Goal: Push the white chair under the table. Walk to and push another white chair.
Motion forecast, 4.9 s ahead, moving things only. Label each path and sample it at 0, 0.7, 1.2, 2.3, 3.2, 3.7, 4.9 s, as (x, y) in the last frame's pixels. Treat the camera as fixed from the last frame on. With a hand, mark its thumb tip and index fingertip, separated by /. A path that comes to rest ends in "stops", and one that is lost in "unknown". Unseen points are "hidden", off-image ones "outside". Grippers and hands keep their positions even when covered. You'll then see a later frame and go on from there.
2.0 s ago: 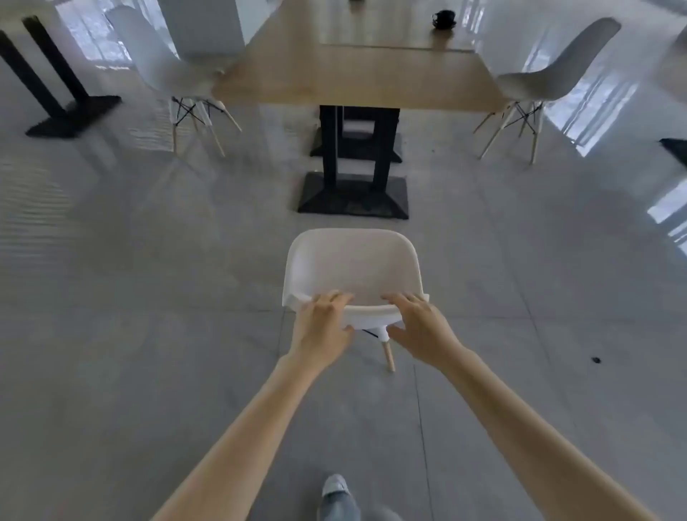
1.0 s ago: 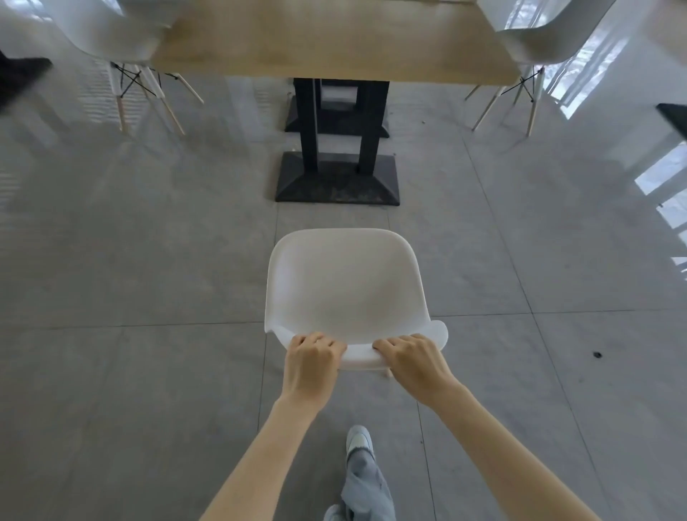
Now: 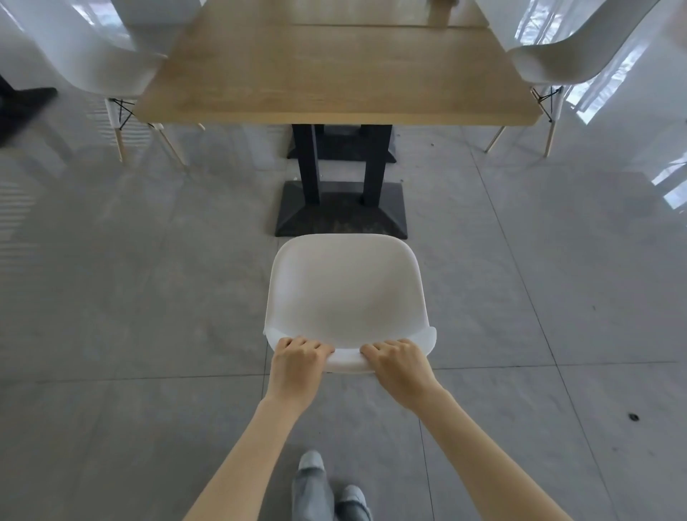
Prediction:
white plastic chair: (347, 302) (346, 264) (346, 244) (345, 230) (346, 202) stops
left hand: (310, 389)/(329, 371) (315, 272)/(330, 264) (315, 231)/(328, 226) (339, 223)/(323, 181) (85, 87)/(64, 96) outside outside
right hand: (390, 366)/(376, 363) (376, 271)/(366, 271) (368, 230)/(359, 230) (346, 227)/(349, 188) (56, 31)/outside outside outside

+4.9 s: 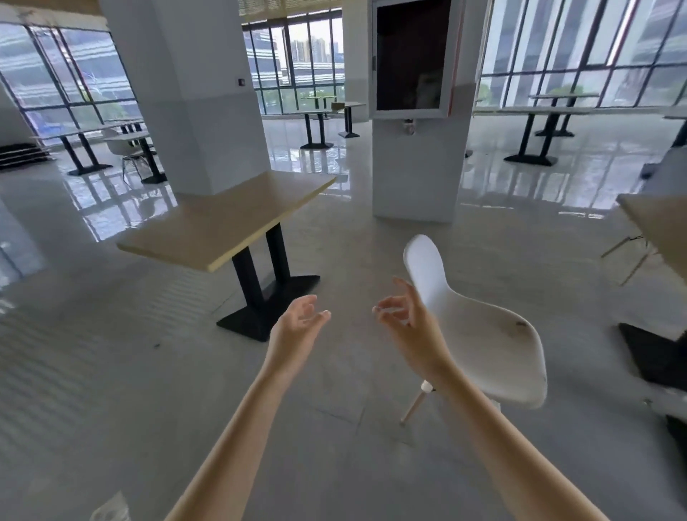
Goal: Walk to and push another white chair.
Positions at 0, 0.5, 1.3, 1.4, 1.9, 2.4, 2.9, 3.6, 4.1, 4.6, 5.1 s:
white chair with stained seat: (478, 328) (478, 328) (478, 328) (478, 328) (460, 313) (465, 318) (488, 316) (541, 317) (586, 316) (629, 315) (666, 311)
left hand: (327, 308)/(318, 293) (354, 236)/(357, 223) (393, 209)/(401, 204) (395, 209)/(404, 205) (407, 237)/(419, 238) (420, 256)/(426, 261) (445, 262)/(449, 267) (498, 273)/(502, 279) (543, 280)/(547, 286) (584, 289)/(590, 295) (620, 297)/(626, 303)
right hand: (374, 309)/(386, 278) (379, 236)/(388, 228) (401, 196)/(404, 193) (404, 198)/(408, 195) (404, 246)/(418, 248) (413, 261)/(421, 263) (441, 266)/(450, 270) (495, 269)/(503, 281) (539, 278)/(548, 291) (582, 287)/(591, 300) (620, 293)/(630, 308)

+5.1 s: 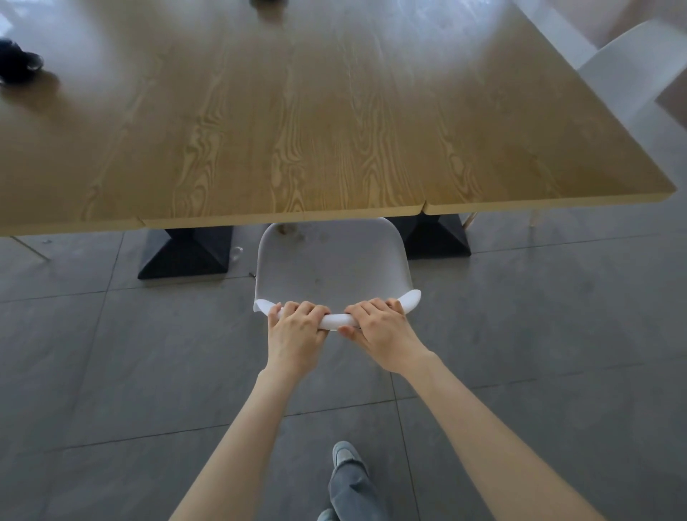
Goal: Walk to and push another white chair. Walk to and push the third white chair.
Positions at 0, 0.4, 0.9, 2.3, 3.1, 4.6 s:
white chair with stained seat: (334, 271) (332, 267) (321, 293) stops
left hand: (325, 320)/(327, 313) (330, 325)/(325, 290) (199, 335)/(169, 301) outside outside outside
right hand: (340, 323)/(348, 311) (339, 316)/(348, 291) (224, 338)/(230, 310) outside outside outside

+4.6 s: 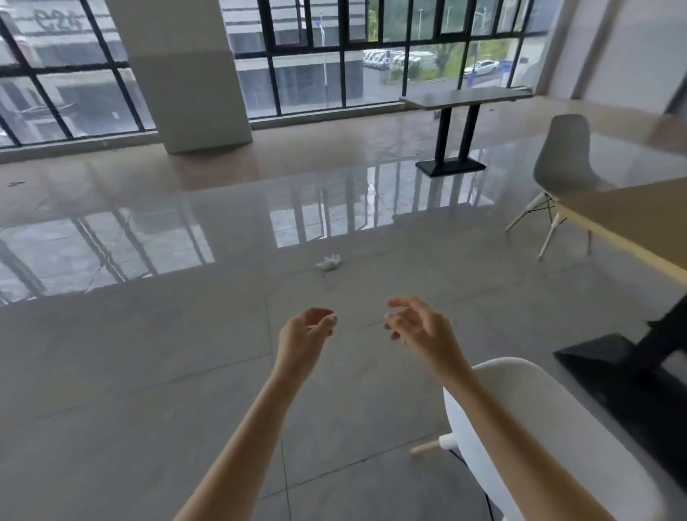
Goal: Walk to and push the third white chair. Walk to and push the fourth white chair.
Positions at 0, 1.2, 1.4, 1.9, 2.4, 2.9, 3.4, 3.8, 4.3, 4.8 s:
white plastic chair: (553, 440) (553, 440) (526, 434) (538, 429) (583, 405) (622, 379) (650, 358) (673, 348) (679, 335) (656, 289)
left hand: (332, 317)/(335, 317) (450, 388)/(462, 381) (468, 403)/(478, 393) (486, 416)/(493, 409) (550, 390)/(552, 386) (597, 367)/(599, 364) (625, 351)/(626, 351) (647, 349)/(647, 348) (654, 346)/(662, 326) (605, 246)/(602, 231)
right hand: (386, 316)/(385, 306) (488, 434)/(500, 432) (481, 440)/(506, 440) (490, 424)/(509, 431) (554, 398)/(569, 406) (603, 374)/(615, 383) (631, 359)/(642, 369) (655, 356)/(666, 367) (663, 356)/(677, 361) (608, 262)/(630, 260)

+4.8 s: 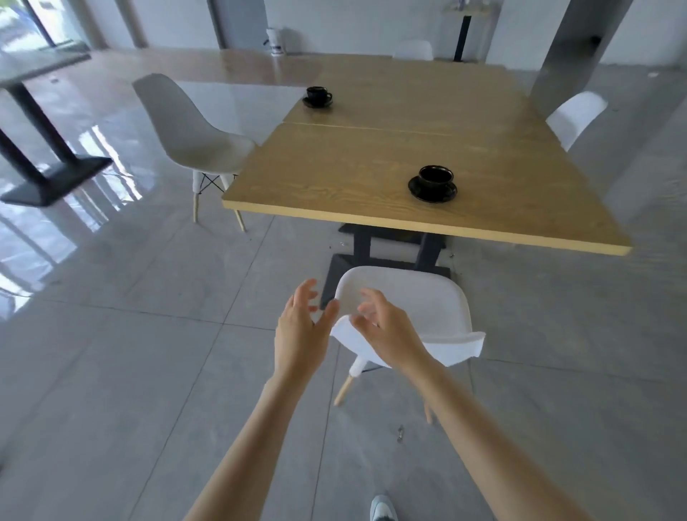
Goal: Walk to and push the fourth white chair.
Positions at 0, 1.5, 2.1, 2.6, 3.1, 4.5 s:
left hand: (336, 300)/(315, 276) outside outside (32, 44)/(33, 42) (82, 42)/(88, 45) (146, 69)/(154, 71)
right hand: (351, 313)/(359, 288) (11, 79)/(18, 72) (18, 74)/(16, 70) (51, 51)/(53, 49) (83, 41)/(82, 39) (138, 75)/(145, 79)

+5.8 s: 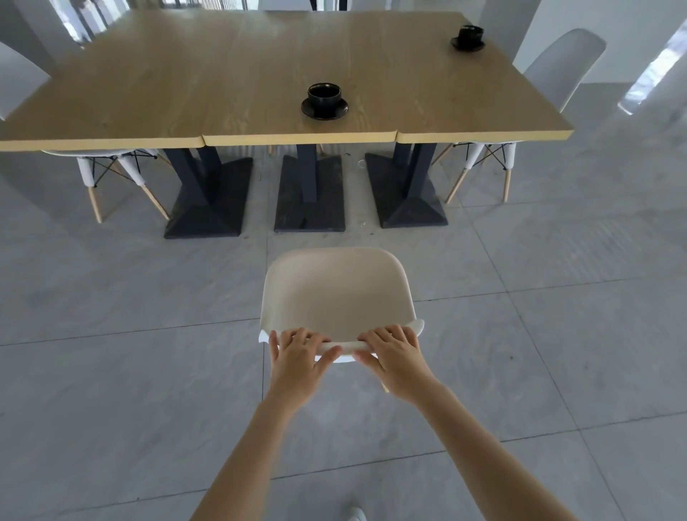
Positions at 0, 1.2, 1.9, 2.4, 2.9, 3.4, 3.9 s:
white plastic chair: (339, 301) (339, 225) (339, 210) (338, 215) (339, 218) (335, 218) (333, 220)
left hand: (335, 343)/(328, 338) (327, 199)/(323, 203) (329, 179)/(325, 183) (301, 179)/(297, 186) (299, 186)/(297, 182) (299, 192)/(295, 186) (300, 191)/(295, 190)
right hand: (356, 348)/(360, 340) (341, 201)/(345, 203) (342, 182)/(346, 187) (381, 173)/(386, 181) (377, 187)/(376, 189) stops

